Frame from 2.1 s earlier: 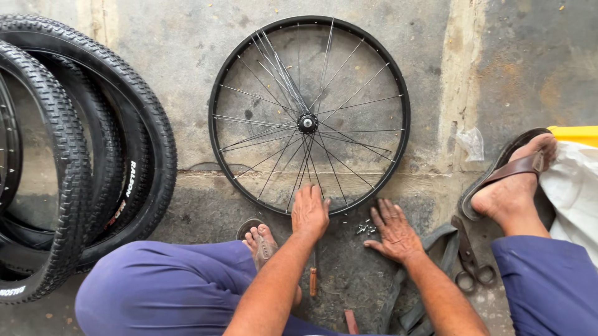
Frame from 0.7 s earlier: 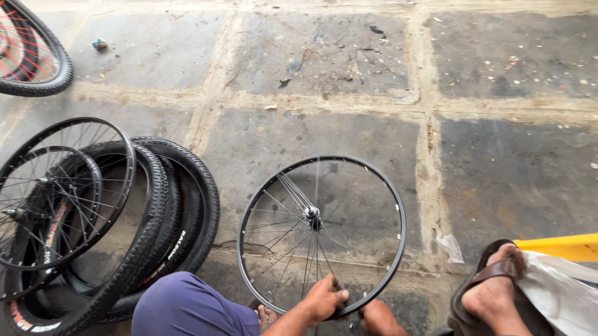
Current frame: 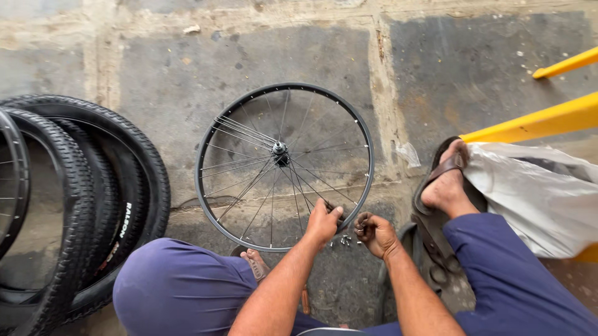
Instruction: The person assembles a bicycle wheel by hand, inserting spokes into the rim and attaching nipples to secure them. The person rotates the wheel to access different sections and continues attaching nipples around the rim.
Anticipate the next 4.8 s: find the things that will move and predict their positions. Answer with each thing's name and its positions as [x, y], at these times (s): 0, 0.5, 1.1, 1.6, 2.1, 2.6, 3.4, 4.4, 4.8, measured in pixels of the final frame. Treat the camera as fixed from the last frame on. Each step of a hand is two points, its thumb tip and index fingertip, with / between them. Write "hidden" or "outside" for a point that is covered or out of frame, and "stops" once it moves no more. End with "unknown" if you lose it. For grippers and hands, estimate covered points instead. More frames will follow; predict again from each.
black spoked bicycle wheel: [282, 162] [277, 162] [273, 160] [270, 159] [272, 156] [273, 153] stops
left hand: [346, 201]/[335, 203] [342, 200]/[337, 199] [328, 201]/[321, 199] [324, 202]/[318, 200] [331, 203]/[314, 194] [331, 199]/[313, 189] [329, 199]/[310, 187] [316, 190]/[300, 186] [295, 189]/[286, 188]
right hand: [363, 216]/[358, 214] [369, 227]/[366, 225] [342, 218]/[344, 214] [336, 219]/[338, 215] [336, 219]/[337, 210] [336, 218]/[339, 207] [334, 217]/[336, 207] [344, 202]/[336, 210] [332, 205]/[334, 208]

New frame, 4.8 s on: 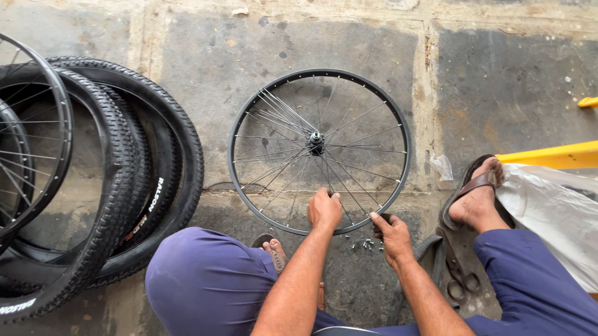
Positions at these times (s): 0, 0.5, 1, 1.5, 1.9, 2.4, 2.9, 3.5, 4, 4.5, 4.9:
left hand: [340, 191]/[330, 189] [383, 203]/[377, 200] [373, 199]/[365, 194] [373, 199]/[365, 195] [373, 198]/[365, 194] [373, 202]/[365, 195] [372, 201]/[358, 190] stops
right hand: [373, 213]/[374, 216] [405, 179]/[403, 179] [396, 224]/[395, 220] [381, 221]/[382, 215] [377, 220]/[378, 217] [375, 219]/[378, 215] [371, 216]/[372, 210] [370, 216]/[371, 211] stops

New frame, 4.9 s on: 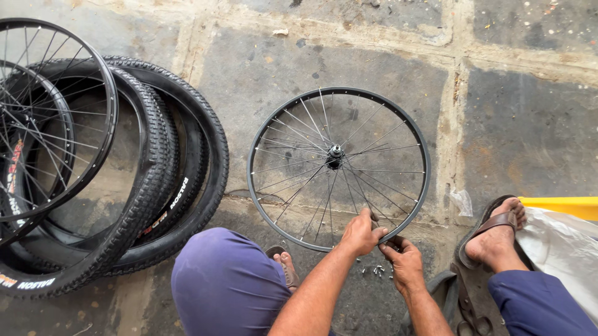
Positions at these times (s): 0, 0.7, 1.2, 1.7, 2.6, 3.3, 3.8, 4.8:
black spoked bicycle wheel: [336, 165] [337, 166] [339, 166] [342, 164] [351, 172] [338, 178] [333, 183] [327, 186]
left hand: [386, 230]/[374, 217] [389, 229]/[376, 216] [348, 181]/[329, 171] [338, 168]/[338, 168] [390, 240]/[382, 237] [371, 212]/[367, 207] [369, 218]/[365, 210] [365, 218]/[362, 211]
right hand: [382, 245]/[386, 236] [395, 232]/[388, 238] [394, 228]/[389, 233] [384, 228]/[387, 235] [402, 227]/[409, 229] [400, 259]/[393, 258] [414, 262]/[414, 259] [386, 248]/[386, 238]

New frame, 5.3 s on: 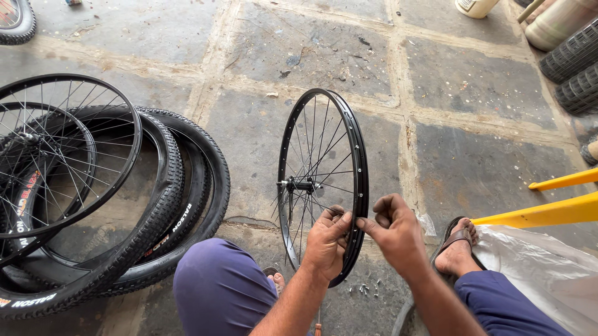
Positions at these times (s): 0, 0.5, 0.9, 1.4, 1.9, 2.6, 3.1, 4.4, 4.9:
left hand: [345, 214]/[341, 209] [342, 210]/[337, 204] [338, 210]/[333, 202] [339, 208]/[335, 201] [341, 210]/[336, 207] [348, 215]/[354, 215] [351, 217]/[357, 214] [350, 218]/[355, 216] [340, 214]/[348, 214]
right hand: [359, 221]/[374, 213] [362, 253]/[363, 251] [368, 268]/[363, 264] [372, 228]/[373, 239] [346, 155]/[359, 166] [348, 163]/[361, 171] [349, 162]/[361, 171] [354, 162]/[359, 171] [350, 223]/[350, 213]

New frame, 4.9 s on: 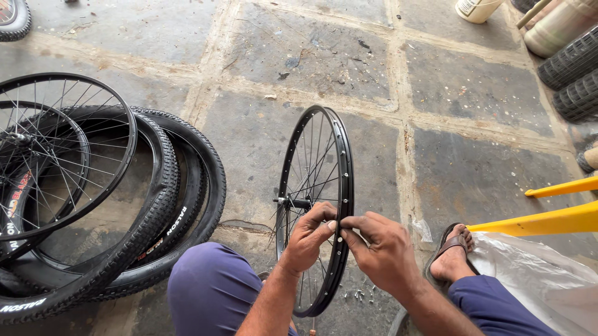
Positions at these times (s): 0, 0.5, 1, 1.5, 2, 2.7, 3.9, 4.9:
black spoked bicycle wheel: [310, 205] [315, 209] [312, 207] [310, 206] [306, 203] [315, 194] [323, 191] [322, 193]
left hand: [335, 225]/[342, 224] [340, 234]/[347, 232] [338, 230]/[342, 228] [333, 220]/[341, 222] [325, 205]/[327, 202] [341, 218]/[342, 221] [351, 220]/[348, 215] [353, 222]/[349, 216]
right hand: [345, 234]/[345, 224] [346, 242]/[352, 231] [341, 238]/[344, 226] [338, 231]/[344, 224] [338, 211]/[342, 200] [363, 187]/[366, 189] [385, 249]/[380, 240] [373, 232]/[378, 230]

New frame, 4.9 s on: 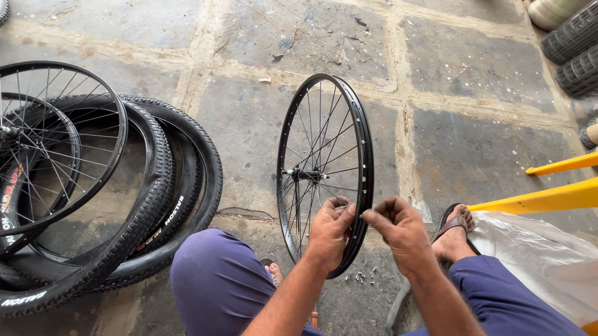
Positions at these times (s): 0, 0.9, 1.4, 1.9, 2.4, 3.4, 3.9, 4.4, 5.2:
black spoked bicycle wheel: [319, 175] [316, 174] [313, 173] [315, 174] [311, 179] [313, 166] [311, 167] [311, 163] [309, 169]
left hand: [351, 204]/[347, 198] [346, 205]/[343, 196] [344, 203]/[341, 195] [348, 212]/[345, 199] [361, 211]/[357, 201] [300, 196]/[295, 192] [289, 174]/[285, 179] [311, 196]/[300, 201] [341, 212]/[341, 208]
right hand: [371, 213]/[377, 212] [376, 245]/[369, 239] [386, 225]/[375, 236] [337, 143]/[346, 148] [339, 146]/[355, 156] [310, 123]/[327, 133] [302, 131]/[318, 140] [312, 121]/[329, 129] [386, 155]/[379, 153]

